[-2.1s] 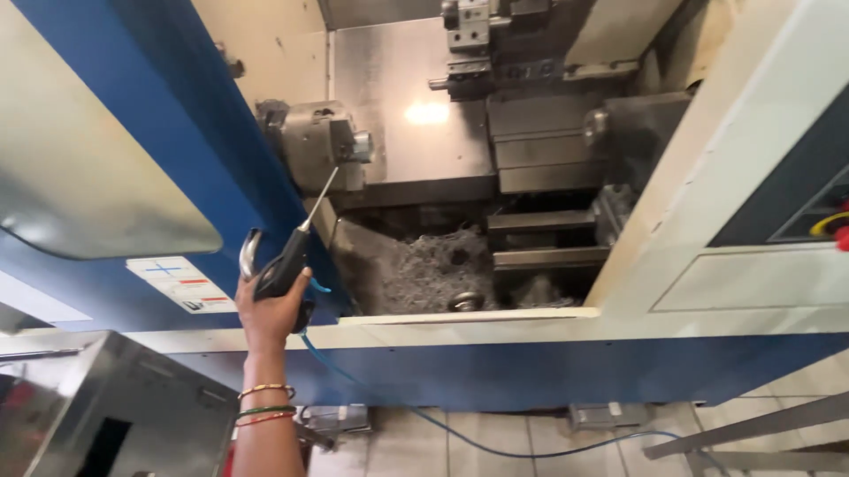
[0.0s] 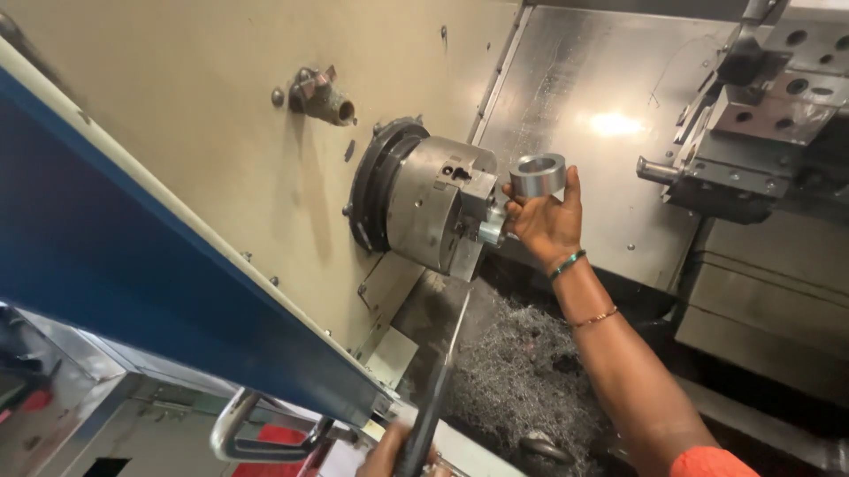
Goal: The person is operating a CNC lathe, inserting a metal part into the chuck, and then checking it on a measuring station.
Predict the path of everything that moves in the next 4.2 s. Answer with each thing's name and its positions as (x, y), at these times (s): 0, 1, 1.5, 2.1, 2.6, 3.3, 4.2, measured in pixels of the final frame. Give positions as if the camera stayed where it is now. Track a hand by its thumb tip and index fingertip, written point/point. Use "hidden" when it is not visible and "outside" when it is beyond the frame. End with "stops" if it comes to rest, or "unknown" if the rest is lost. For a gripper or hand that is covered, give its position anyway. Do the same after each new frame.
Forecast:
black air blow gun: (430, 408) (443, 386) (468, 283) (466, 335) (437, 280) (439, 292) (440, 294)
shiny machined metal ring: (492, 228) (493, 234) (564, 269) (562, 325) (521, 287) (505, 259) (527, 251)
grey metal ring blank: (537, 175) (534, 172) (624, 212) (605, 273) (532, 238) (527, 204) (550, 198)
left hand: (447, 442)/(427, 425) (460, 425)/(447, 410) (484, 311)/(466, 315) (474, 355)/(469, 364) (456, 296)/(443, 313) (457, 320)/(416, 301) (458, 315)/(437, 317)
right hand: (579, 170)/(521, 174) (571, 160)/(515, 177) (660, 198)/(603, 203) (643, 265)/(585, 265) (565, 226)/(521, 230) (561, 192)/(514, 196) (579, 188)/(539, 188)

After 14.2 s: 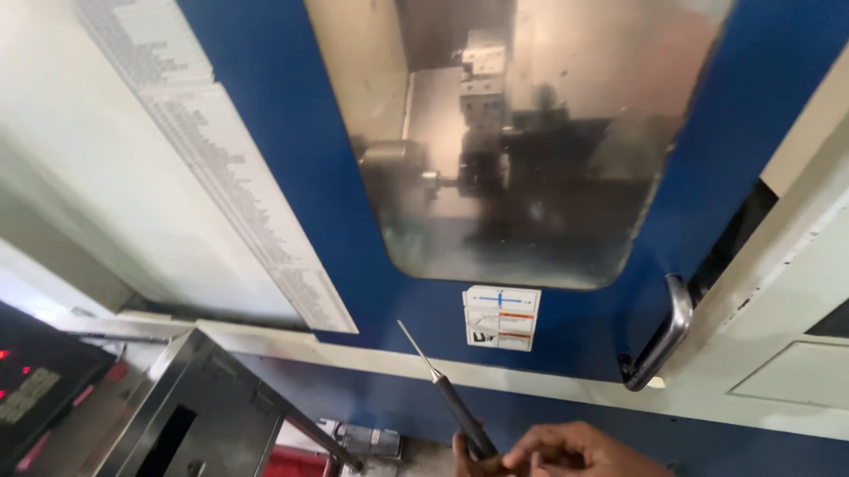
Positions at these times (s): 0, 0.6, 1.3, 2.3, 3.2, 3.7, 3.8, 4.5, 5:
black air blow gun: (464, 417) (521, 377) (610, 465) outside outside outside outside outside outside
shiny machined metal ring: hidden (487, 472) (443, 425) (435, 444) (446, 442) (436, 440) (434, 420) (438, 418) (441, 417)
left hand: (485, 453)/(491, 439) (504, 411)/(521, 390) (454, 397)/(450, 393) (454, 402)/(465, 400) (465, 417)/(457, 404) (463, 409)/(465, 397) (435, 417)/(436, 393) (443, 418)/(435, 406) (458, 419)/(447, 413)
right hand: (535, 476)/(516, 471) (532, 469)/(527, 400) outside outside outside outside outside outside outside

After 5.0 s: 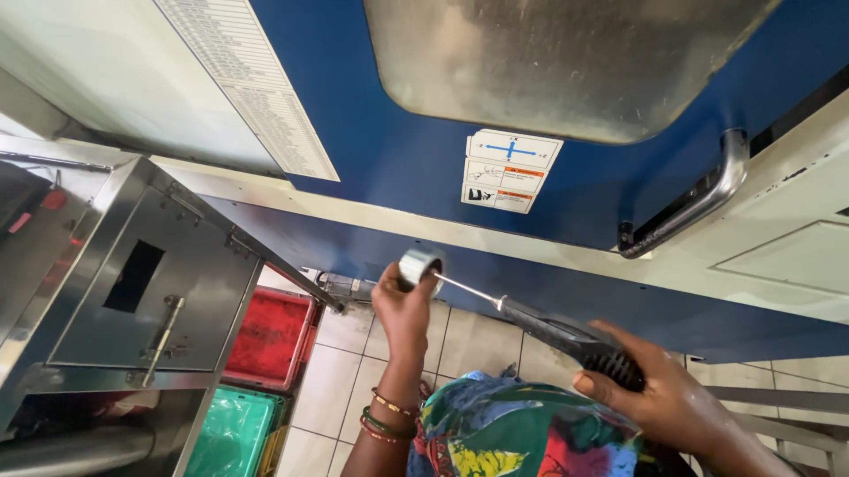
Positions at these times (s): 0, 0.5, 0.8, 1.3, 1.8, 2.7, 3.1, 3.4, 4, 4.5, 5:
black air blow gun: (573, 342) (574, 341) (586, 341) (577, 332) (567, 329) (587, 341) (581, 341) (565, 353) (580, 358) (579, 351) (590, 344)
shiny machined metal ring: (421, 269) (429, 267) (424, 275) (415, 268) (418, 263) (418, 268) (420, 266) (420, 260) (419, 261) (428, 260) (394, 254)
left hand: (438, 272)/(428, 265) (439, 269)/(431, 261) (427, 271)/(422, 262) (422, 266)/(416, 257) (432, 268)/(422, 257) (423, 267)/(417, 255) (426, 263)/(421, 253) (423, 257)/(417, 250) (425, 258)/(418, 250) (441, 262)/(429, 253) (404, 261)/(392, 246)
right hand: (581, 379)/(586, 336) (580, 383)/(583, 344) (579, 376)/(592, 335) (579, 372)/(589, 332) (580, 373)/(588, 321) (591, 384)/(598, 340) (575, 382)/(587, 343) (568, 396)/(569, 346) (583, 401)/(584, 353) (580, 396)/(580, 351) (600, 386)/(606, 343)

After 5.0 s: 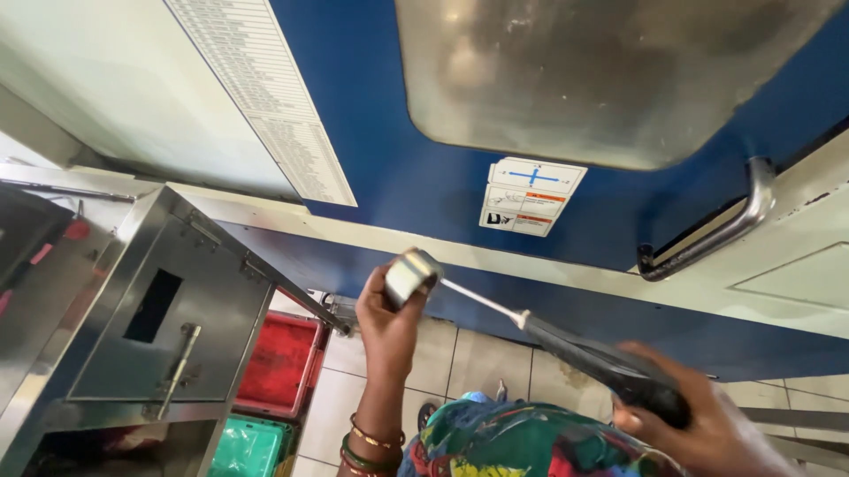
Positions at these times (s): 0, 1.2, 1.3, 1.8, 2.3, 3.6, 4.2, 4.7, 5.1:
black air blow gun: (608, 367) outside outside outside hidden hidden hidden hidden hidden
shiny machined metal ring: (411, 277) (454, 367) (467, 398) outside outside outside outside outside outside
left hand: (421, 284)/(409, 269) (481, 322)/(487, 310) (499, 351)/(496, 345) (536, 465)/(532, 459) outside outside outside outside outside
right hand: (620, 410)/(622, 365) outside outside outside outside/(399, 434) outside outside outside outside

